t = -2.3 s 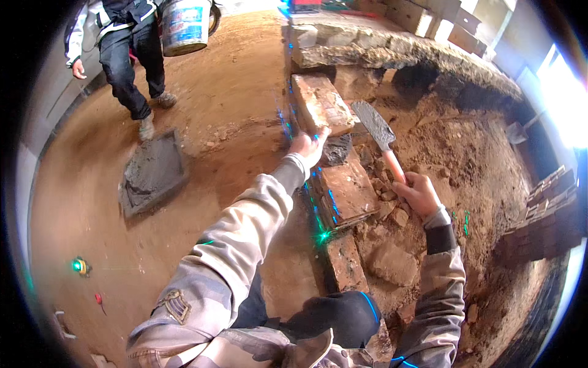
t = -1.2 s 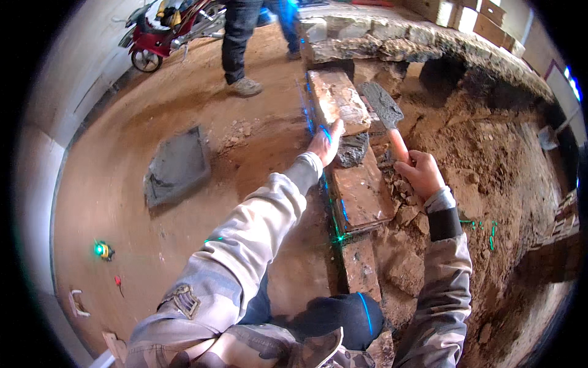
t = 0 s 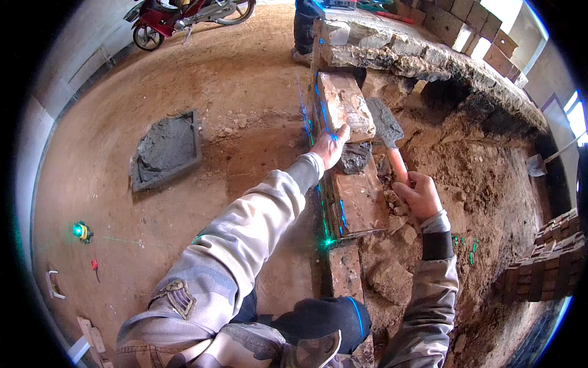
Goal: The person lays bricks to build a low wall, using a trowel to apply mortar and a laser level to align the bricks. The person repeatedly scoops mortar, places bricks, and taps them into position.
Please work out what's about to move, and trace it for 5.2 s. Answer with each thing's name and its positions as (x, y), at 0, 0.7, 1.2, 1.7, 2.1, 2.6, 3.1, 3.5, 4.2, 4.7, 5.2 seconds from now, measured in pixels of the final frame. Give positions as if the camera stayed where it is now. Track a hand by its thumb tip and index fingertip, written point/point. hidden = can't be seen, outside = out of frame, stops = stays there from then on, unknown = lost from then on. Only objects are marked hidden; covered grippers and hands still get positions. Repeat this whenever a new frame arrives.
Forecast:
brick trowel with wooden handle: (390, 140) (387, 108) (383, 111) (376, 99) (364, 94) (376, 107) (319, 148) (300, 108) (334, 115) (400, 202) (411, 218)
red brick with white stains: (345, 108) (356, 109) (356, 112) (363, 109) (356, 106) (354, 107) stops
left hand: (342, 127)/(337, 130) (357, 128)/(348, 129) (361, 134)/(352, 136) (371, 134)/(348, 139) (370, 132)/(342, 136) (376, 136)/(342, 135) (340, 225)/(336, 223) (333, 231)/(334, 222) (332, 253)/(335, 241) (324, 298)/(327, 281) (295, 309)/(300, 282)
right hand: (394, 185)/(400, 188) (418, 157)/(423, 150) (425, 156)/(422, 139) (413, 134)/(400, 113) (405, 125)/(388, 103) (408, 156)/(405, 149) (334, 182)/(347, 200) (315, 128)/(315, 141) (344, 166)/(348, 179) (401, 259)/(392, 272) (398, 265)/(398, 271)

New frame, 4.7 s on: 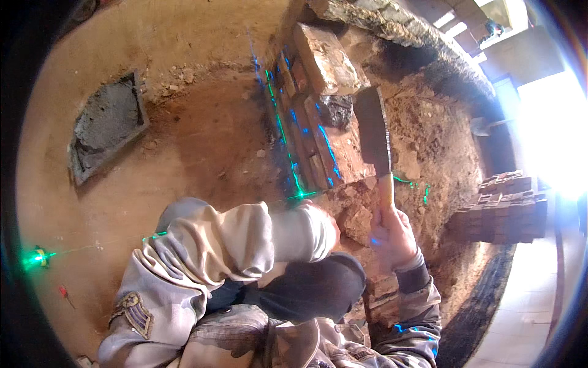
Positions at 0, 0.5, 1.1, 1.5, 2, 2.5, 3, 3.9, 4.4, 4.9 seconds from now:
brick trowel with wooden handle: (379, 156) (390, 170) (221, 146) (146, 99) (139, 132) (107, 101) (254, 145) (375, 76) (372, 78) (380, 84)
left hand: (320, 258)/(315, 241) (302, 278)/(295, 250) (253, 244)/(254, 235) (224, 181)/(230, 173) (193, 186)/(193, 182) (187, 205)/(185, 196) (197, 201)/(191, 187) (98, 305)/(92, 298) (101, 288)/(90, 277) (103, 285)/(89, 274)
right hand: (388, 208)/(379, 221) (383, 214)/(382, 219) (240, 165)/(252, 166) (163, 94)/(174, 89) (145, 133)/(158, 144) (115, 113)/(132, 128) (272, 179)/(283, 209) (395, 97)/(397, 96) (386, 96)/(389, 103) (398, 93)/(402, 98)

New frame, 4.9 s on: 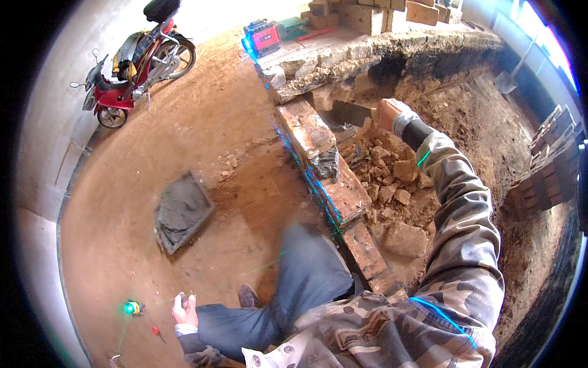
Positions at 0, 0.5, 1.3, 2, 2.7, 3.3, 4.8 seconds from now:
brick trowel with wooden handle: (360, 115) (374, 119) (368, 148) (372, 145) (367, 145) (370, 144) (390, 134)
left hand: (190, 298)/(181, 293) (191, 294)/(184, 292) (188, 304)/(180, 302) (200, 277)/(194, 274) (200, 266)/(196, 262) (199, 267)/(196, 261) (273, 247)/(262, 228)
right hand: (378, 115)/(385, 116) (390, 129)/(394, 132) (378, 160)/(374, 175) (380, 156)/(383, 167) (374, 154)/(379, 157) (376, 154)/(380, 161) (397, 158)/(397, 159)

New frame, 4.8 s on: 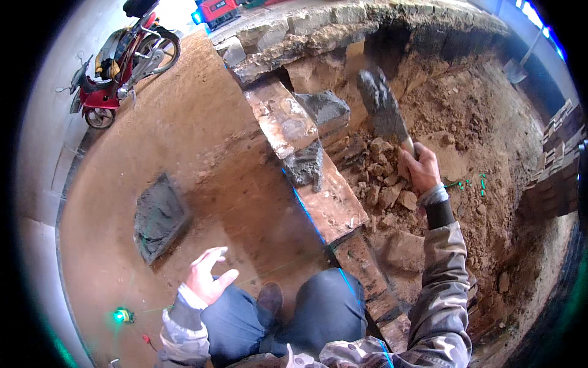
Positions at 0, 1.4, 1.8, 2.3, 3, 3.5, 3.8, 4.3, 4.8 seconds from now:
brick trowel with wooden handle: (393, 121) (515, 257) (487, 336) (470, 345) (471, 318) (473, 313) (466, 308) (458, 295) (461, 296)
short reddish brick: (459, 282) (459, 282) (459, 282) (457, 277) (403, 73) (298, 88) (316, 74) (323, 29) (300, 54)
left hand: (236, 275)/(224, 250) (290, 282)/(280, 279) (417, 290)/(431, 285) (439, 309)/(456, 295) (377, 82)/(401, 77) (268, 72)/(307, 69) (327, 74)/(311, 49) (295, 8)/(339, 16) (230, 50)/(309, 37)
right hand: (402, 153)/(402, 153) (499, 276)/(494, 280) (462, 355)/(459, 357) (447, 362)/(440, 362) (444, 337)/(445, 334) (445, 335)/(446, 330) (443, 329)/(439, 335) (439, 319)/(435, 325) (440, 319)/(437, 324)

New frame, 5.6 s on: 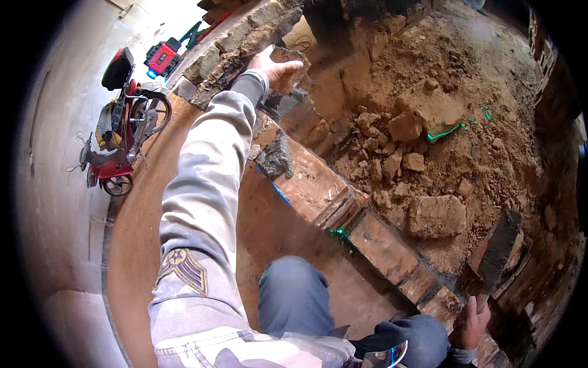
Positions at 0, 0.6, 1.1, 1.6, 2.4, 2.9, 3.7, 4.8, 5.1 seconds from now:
brick trowel with wooden handle: (493, 262) (486, 259) (489, 255) (484, 242) (455, 228) (453, 203) (237, 233) (202, 239) (202, 233)
short reddish brick: (288, 70) (278, 93) (276, 93) (289, 88) (297, 86) (275, 99) stops
left hand: (300, 68)/(269, 49) (290, 91)/(265, 70) (292, 88)/(266, 70) (286, 83)/(282, 68) (294, 83)/(289, 70) (249, 136)/(245, 120) (243, 308)/(242, 304) (165, 274)/(167, 280) (166, 272)/(168, 277)
right hand: (474, 297)/(472, 301) (470, 292)/(467, 295) (473, 289)/(471, 293) (470, 278)/(470, 284) (453, 275)/(452, 285) (457, 259)/(461, 266) (250, 252)/(263, 250) (201, 228)/(206, 220) (209, 223)/(207, 217)

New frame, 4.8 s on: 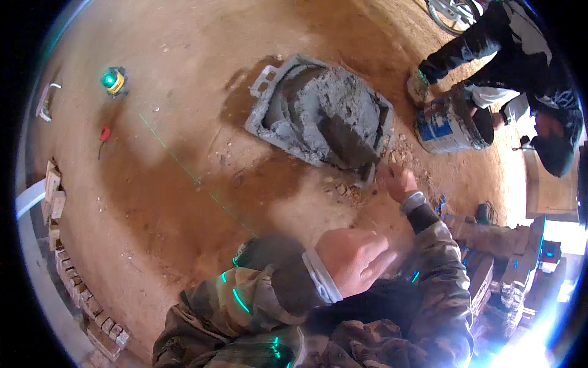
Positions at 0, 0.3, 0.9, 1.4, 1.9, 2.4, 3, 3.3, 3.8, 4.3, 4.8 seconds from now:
brick trowel with wooden handle: (358, 152) (363, 146) (346, 152) (385, 150) (407, 202) (414, 327) (423, 332) (470, 315) (472, 338) (507, 293) (498, 291)
left hand: (390, 255)/(377, 255) (395, 261)/(384, 259) (394, 253)/(379, 252) (389, 293)/(380, 286) (320, 260)/(315, 252) (333, 258)/(330, 251) (339, 258)/(336, 251) (347, 261)/(341, 255) (346, 269)/(340, 262) stops
right hand: (381, 165)/(389, 166) (385, 172)/(391, 165) (358, 163)/(358, 181) (398, 169)/(387, 187) (411, 233)/(394, 260) (410, 347)/(391, 357) (413, 355)/(395, 363) (449, 340)/(442, 340) (467, 365)/(476, 359) (511, 311)/(513, 304) (503, 317)/(509, 311)

